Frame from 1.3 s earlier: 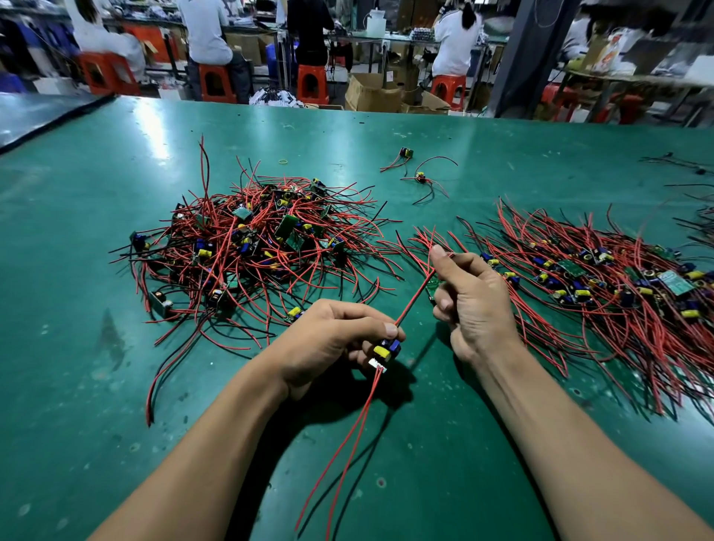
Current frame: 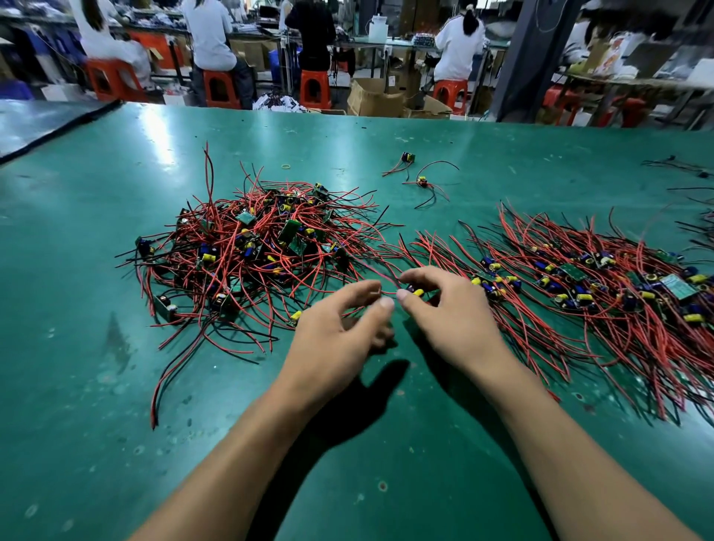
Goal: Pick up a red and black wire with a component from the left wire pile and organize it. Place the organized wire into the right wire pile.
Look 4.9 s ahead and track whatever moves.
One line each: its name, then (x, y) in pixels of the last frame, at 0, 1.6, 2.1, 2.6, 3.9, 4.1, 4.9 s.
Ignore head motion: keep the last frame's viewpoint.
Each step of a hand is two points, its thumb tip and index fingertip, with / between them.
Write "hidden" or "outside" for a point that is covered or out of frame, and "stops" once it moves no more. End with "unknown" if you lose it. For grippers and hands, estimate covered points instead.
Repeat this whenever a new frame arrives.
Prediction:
red and black wire with circuit board: (298, 316) (417, 261) (412, 263) hidden (384, 323) (388, 327) (388, 341)
left hand: (386, 302)/(388, 290) (385, 299)/(379, 312) (380, 304)/(386, 297) unknown
right hand: (406, 286)/(407, 269) (398, 265)/(405, 253) (415, 262)/(381, 264) unknown

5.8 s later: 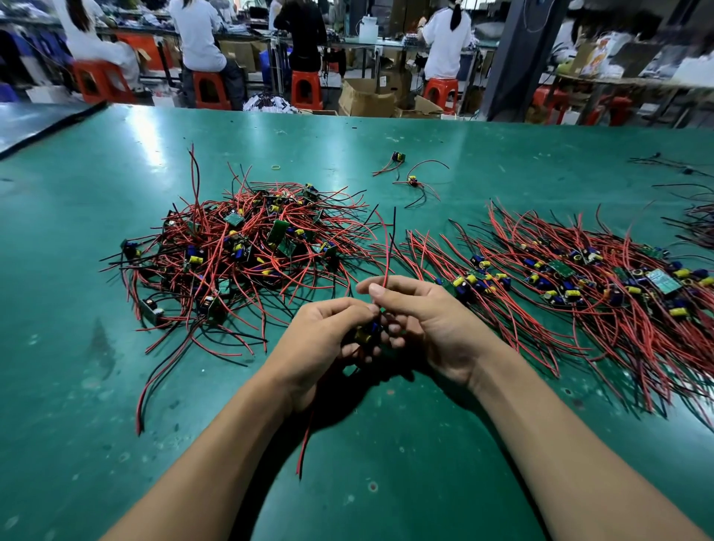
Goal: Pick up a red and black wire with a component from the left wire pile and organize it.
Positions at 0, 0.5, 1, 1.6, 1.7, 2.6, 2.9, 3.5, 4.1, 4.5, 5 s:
red and black wire with circuit board: (369, 331) (363, 332) (361, 332) (372, 317) (378, 300) (361, 269) (400, 291) (379, 329) (371, 335) (376, 339) (372, 345)
left hand: (377, 312)/(389, 321) (378, 314)/(385, 328) (376, 311)/(384, 323) (373, 297)/(387, 300) (370, 298)/(381, 288) (366, 291)/(355, 265) (368, 286)/(380, 303) (382, 314)/(391, 315) (376, 321)/(381, 324) (381, 322)/(386, 325) (385, 329)/(390, 334)
right hand: (371, 291)/(361, 289) (429, 246)/(417, 261) (435, 250)/(419, 249) (404, 269)/(387, 274) (386, 286)/(376, 283) (387, 261)/(374, 270) (388, 263)/(384, 279) (368, 284)/(355, 295) (366, 302)/(351, 314) (382, 282)/(358, 291) (404, 269)/(384, 268)

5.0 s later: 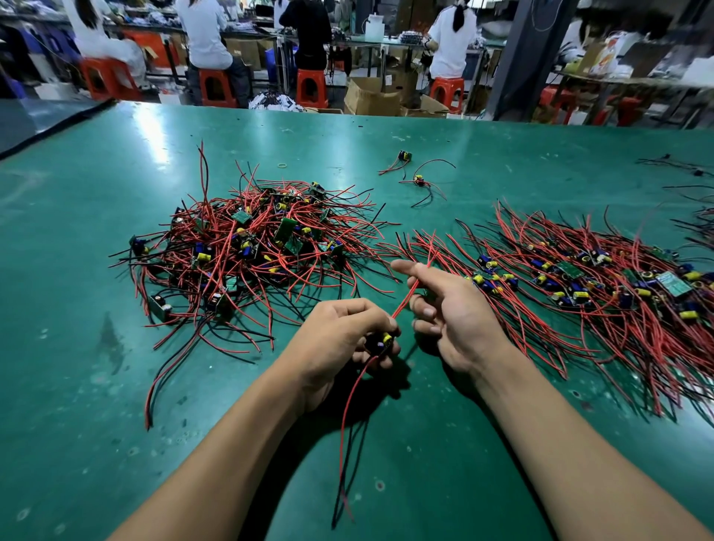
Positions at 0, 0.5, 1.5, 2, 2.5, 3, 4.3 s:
red and black wire with circuit board: (379, 344) (372, 340) (373, 335) (377, 339) (379, 351) (377, 356) (447, 288)
left hand: (393, 328)/(398, 333) (385, 325)/(391, 331) (382, 315)/(391, 321) (387, 324)/(390, 331) (398, 333)/(399, 342) (396, 340)/(395, 347) (336, 264)/(388, 296)
right hand: (412, 268)/(392, 266) (423, 264)/(412, 265) (414, 260)/(404, 272) (390, 282)/(384, 285) (438, 253)/(429, 265) (446, 250)/(448, 265) (413, 290)/(441, 261)

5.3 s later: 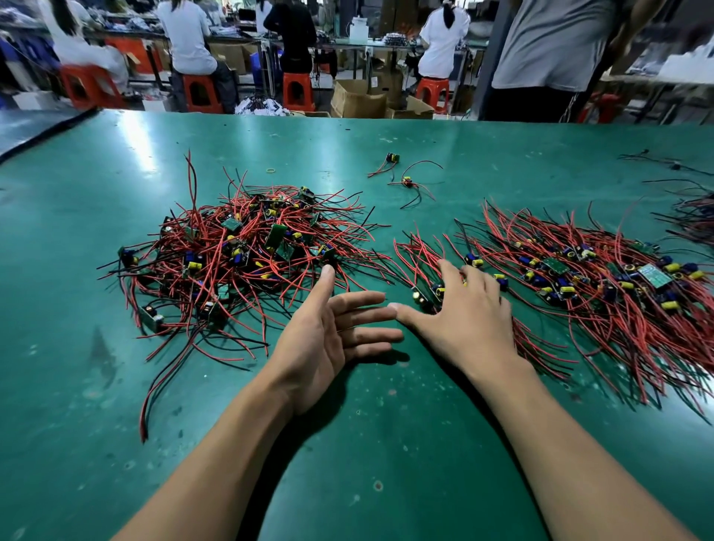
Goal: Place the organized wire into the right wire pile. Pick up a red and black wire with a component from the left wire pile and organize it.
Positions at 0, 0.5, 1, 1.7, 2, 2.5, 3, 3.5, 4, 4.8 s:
red and black wire with circuit board: (276, 236) (276, 236) (276, 236) (276, 254) (281, 258) (291, 280) (303, 305) (366, 312) (362, 307) (367, 336)
small bundle of red and black wires: (469, 284) (509, 283) (502, 286) hidden hidden hidden hidden hidden hidden hidden
left hand: (334, 268)/(386, 302) (331, 268)/(383, 302) (336, 268)/(380, 300) (331, 294)/(318, 284) (312, 279)/(293, 254) (285, 287)/(281, 286) (326, 298)/(320, 298) (364, 303)/(359, 292) (359, 295)/(357, 294) (376, 321)/(380, 316)
right hand: (398, 302)/(444, 264) (489, 268)/(501, 247) (410, 295)/(415, 286) (386, 302)/(381, 299) (388, 298)/(384, 296) (388, 298)/(383, 296) (374, 304)/(372, 299) (367, 301)/(359, 290) (384, 325)/(364, 333) (372, 288)/(372, 297)

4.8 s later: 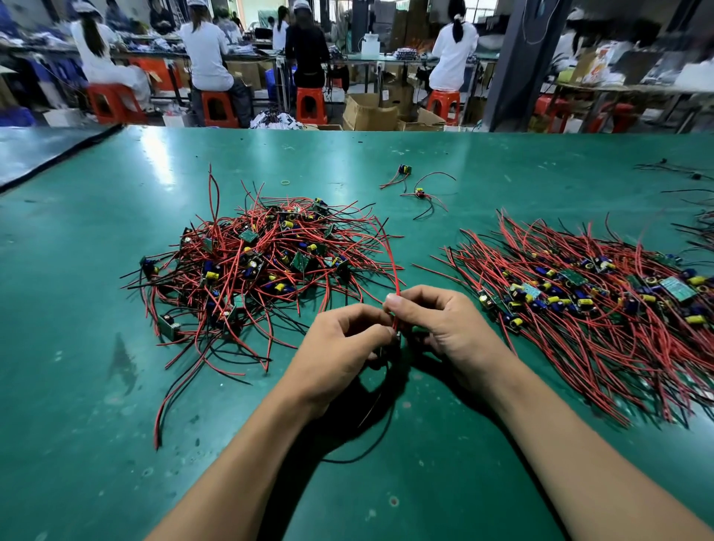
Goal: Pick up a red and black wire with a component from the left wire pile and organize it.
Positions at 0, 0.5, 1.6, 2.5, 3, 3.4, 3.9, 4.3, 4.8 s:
red and black wire with circuit board: (383, 348) (381, 351) (378, 356) (374, 362) (366, 348) (372, 323) (373, 289) (398, 290) (392, 335)
left hand: (390, 333)/(395, 328) (387, 331)/(396, 335) (392, 335)/(397, 341) (395, 338)/(400, 347) (380, 319)/(387, 328) (369, 301)/(371, 291) (367, 287)/(366, 277) (379, 303)/(392, 310) (402, 323)/(376, 325)
right hand: (387, 300)/(387, 309) (384, 320)/(379, 312) (441, 269)/(443, 278) (425, 271)/(434, 286) (443, 267)/(455, 273) (369, 331)/(381, 328) (379, 286)/(373, 315) (402, 293)/(411, 317) (376, 309)/(390, 318)

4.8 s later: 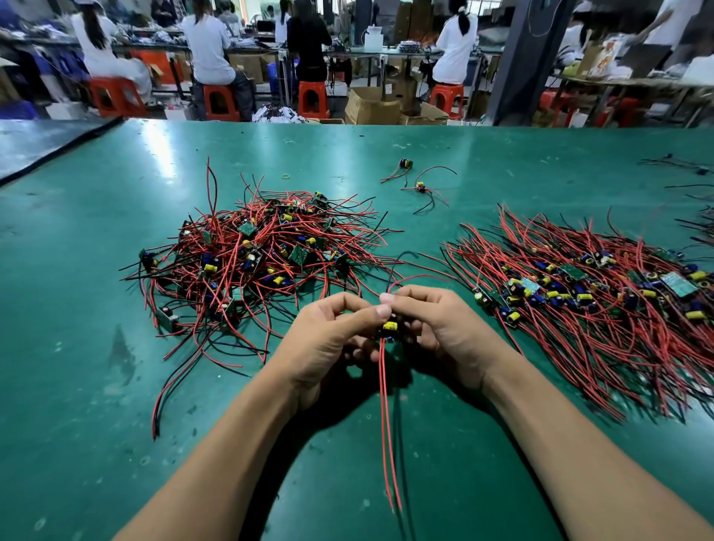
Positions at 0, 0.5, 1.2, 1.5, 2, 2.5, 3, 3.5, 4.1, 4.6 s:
red and black wire with circuit board: (389, 327) (386, 335) (383, 345) (381, 355) (382, 362) (379, 352) (377, 358) (380, 366) (380, 366) (388, 334)
left hand: (400, 315)/(374, 317) (388, 318)/(395, 322) (394, 328)/(393, 341) (397, 335)/(401, 346) (400, 340)/(405, 349) (393, 327)/(399, 337) (394, 333)/(401, 347) (404, 344)/(409, 356) (401, 334)/(406, 349) (352, 276)/(393, 311)
right hand: (374, 302)/(388, 311) (386, 298)/(381, 300) (388, 288)/(395, 294) (419, 269)/(425, 275) (426, 278)/(431, 284) (416, 269)/(415, 283) (401, 283)/(394, 294) (439, 258)/(445, 281) (457, 248)/(446, 275) (467, 235)/(431, 266)

